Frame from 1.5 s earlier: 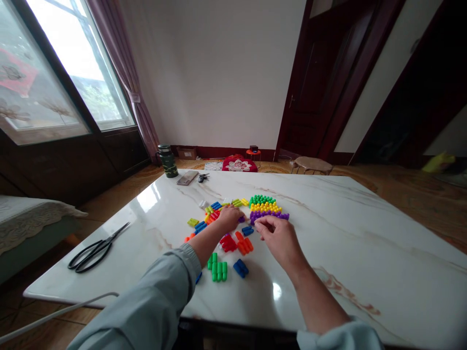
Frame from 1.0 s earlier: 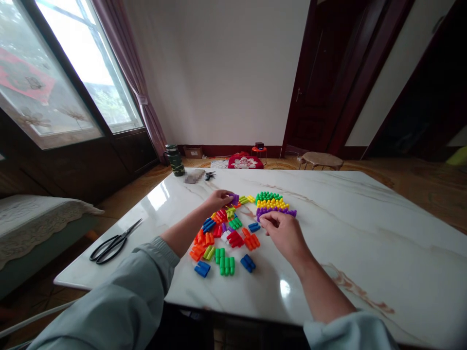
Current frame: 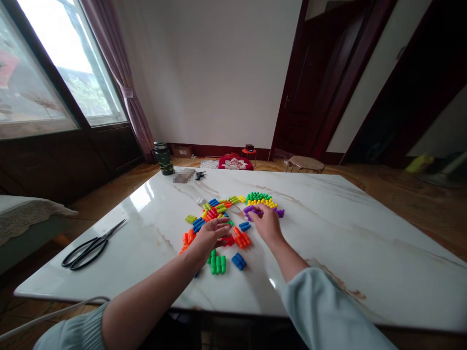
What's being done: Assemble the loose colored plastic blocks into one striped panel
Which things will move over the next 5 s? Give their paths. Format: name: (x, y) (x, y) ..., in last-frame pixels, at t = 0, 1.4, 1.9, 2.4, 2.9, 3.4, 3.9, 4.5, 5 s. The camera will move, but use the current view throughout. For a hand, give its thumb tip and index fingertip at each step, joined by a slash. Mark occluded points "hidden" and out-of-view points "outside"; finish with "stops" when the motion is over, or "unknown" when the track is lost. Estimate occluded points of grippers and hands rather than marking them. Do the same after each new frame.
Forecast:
purple block: (249, 210) (259, 225) (257, 227) (256, 226) hidden hidden hidden hidden hidden
left hand: (234, 227)/(230, 221) (226, 223)/(225, 220) (226, 222)/(225, 220) (225, 222)/(224, 220) (225, 223)/(224, 220) (223, 221)/(223, 218) (197, 211)/(199, 207) (203, 218)/(208, 210) (205, 216)/(211, 209)
right hand: (250, 216)/(249, 213) (259, 229)/(258, 221) (261, 223)/(259, 223) (256, 232)/(254, 226) (255, 231)/(253, 224) (254, 231)/(254, 222) (251, 233)/(251, 228) (243, 236)/(242, 238) (242, 239)/(241, 238)

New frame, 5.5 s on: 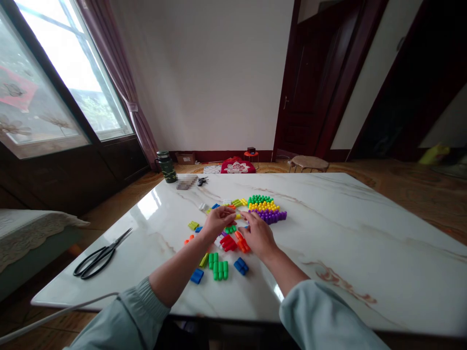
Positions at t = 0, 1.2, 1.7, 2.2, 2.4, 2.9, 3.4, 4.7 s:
small yellow block: (238, 216) (285, 205) (276, 206) stops
yellow block: (244, 202) (244, 202) (244, 202) (244, 202) (248, 196) (260, 181) (288, 207) (282, 209)
left hand: (239, 215)/(234, 214) (240, 249)/(244, 237) stops
right hand: (243, 227)/(239, 215) (286, 203)/(284, 201) (278, 202)/(277, 204) (250, 197)/(245, 193) (243, 203)/(240, 200) (259, 183)/(258, 182) (288, 210)/(286, 209) (290, 225)/(289, 212)

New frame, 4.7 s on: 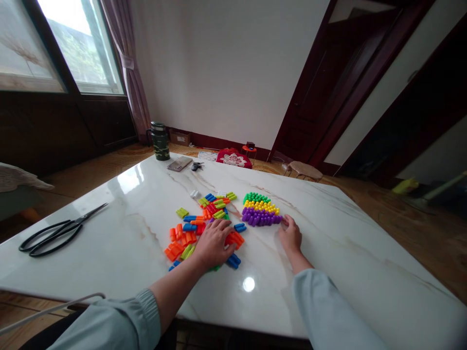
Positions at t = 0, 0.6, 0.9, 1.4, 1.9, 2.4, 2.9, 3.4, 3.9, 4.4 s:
left hand: (234, 245)/(236, 232) (235, 245)/(236, 232) (235, 245)/(236, 232) (235, 245)/(237, 232) (236, 243)/(237, 231) (231, 232)/(234, 227) (191, 216)/(197, 206) (194, 221)/(198, 217) (220, 218)/(214, 217) (217, 222)/(209, 224)
right hand: (283, 229)/(284, 215) (279, 226)/(280, 217) (278, 223)/(281, 222) (282, 229)/(275, 229) (276, 234)/(269, 230) (263, 246)/(265, 234) (263, 245)/(264, 233) (264, 244)/(264, 233) (247, 228)/(250, 232) (231, 215)/(230, 219)

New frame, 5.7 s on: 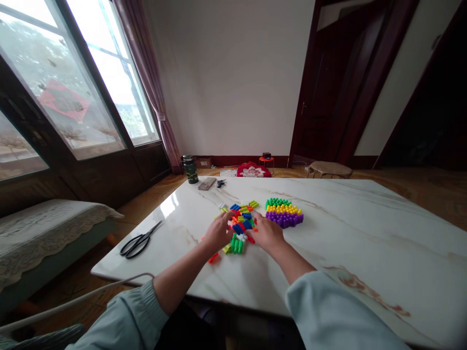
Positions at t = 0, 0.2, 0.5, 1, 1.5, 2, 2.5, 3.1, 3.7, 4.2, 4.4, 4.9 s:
green block cluster: (236, 245) (236, 245) (236, 245) (236, 245) (236, 245) (240, 239) (243, 238) stops
lime green block: (227, 248) (227, 248) (227, 248) (227, 248) (227, 248) (233, 242) (234, 240) (237, 237) stops
orange block: (261, 236) (261, 236) (261, 236) (261, 236) (261, 233) (260, 230) (260, 228) (255, 228) (264, 229) (257, 220) (252, 219) (301, 211)
orange block: (214, 258) (214, 258) (214, 258) (214, 258) (215, 252) (220, 257) (226, 263) (228, 257) (234, 242) (238, 231) (240, 226) (234, 225)
left hand: (228, 231)/(236, 221) (226, 218)/(229, 208) (237, 210)/(235, 203) unknown
right hand: (247, 233)/(253, 225) (238, 239)/(241, 233) (228, 265)/(231, 260) (234, 261)/(237, 254) (260, 251)/(260, 244) (253, 241)/(252, 236) (260, 230)/(263, 224) (258, 232)/(259, 225) (270, 228)/(270, 230) (260, 221)/(258, 223) (253, 219)/(253, 221) (302, 214)/(299, 211)

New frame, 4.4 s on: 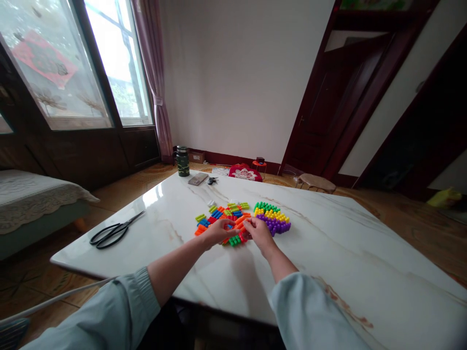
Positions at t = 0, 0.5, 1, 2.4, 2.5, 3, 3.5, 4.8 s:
orange block: (242, 221) (289, 219) (287, 234) (286, 231) (286, 231) (286, 231) (281, 232) (262, 229)
left hand: (243, 232)/(236, 226) (229, 229)/(224, 225) (234, 228)/(226, 225) (237, 231)/(229, 226) stops
right hand: (243, 221)/(242, 223) (290, 222)/(287, 219) (294, 239)/(289, 230) (270, 242)/(266, 238) (268, 241)/(263, 235) (265, 235)/(263, 232) (284, 234)/(285, 231) (265, 234)/(264, 235)

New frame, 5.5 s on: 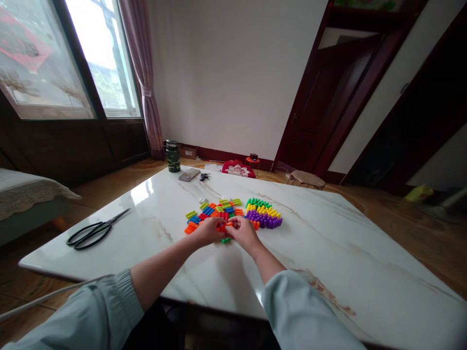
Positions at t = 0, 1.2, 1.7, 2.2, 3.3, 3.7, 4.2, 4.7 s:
orange block: (228, 225) (267, 230) (262, 226) hidden hidden (263, 226) (263, 226) hidden
orange block: (221, 228) hidden (216, 231) (221, 228) (253, 214) (278, 229) (274, 227) hidden
left hand: (229, 235)/(227, 229) (226, 227)/(224, 227) (228, 217)/(226, 225) (221, 207)/(228, 220) (233, 224)/(234, 222) (225, 239)/(227, 240) (224, 240)/(227, 240) (210, 216)/(213, 214)
right hand: (225, 227)/(228, 223) (271, 234)/(269, 234) (265, 234)/(263, 233) (241, 227)/(240, 223) (251, 219)/(255, 215) (276, 232)/(279, 229) (275, 230)/(276, 226) (255, 216)/(253, 215)

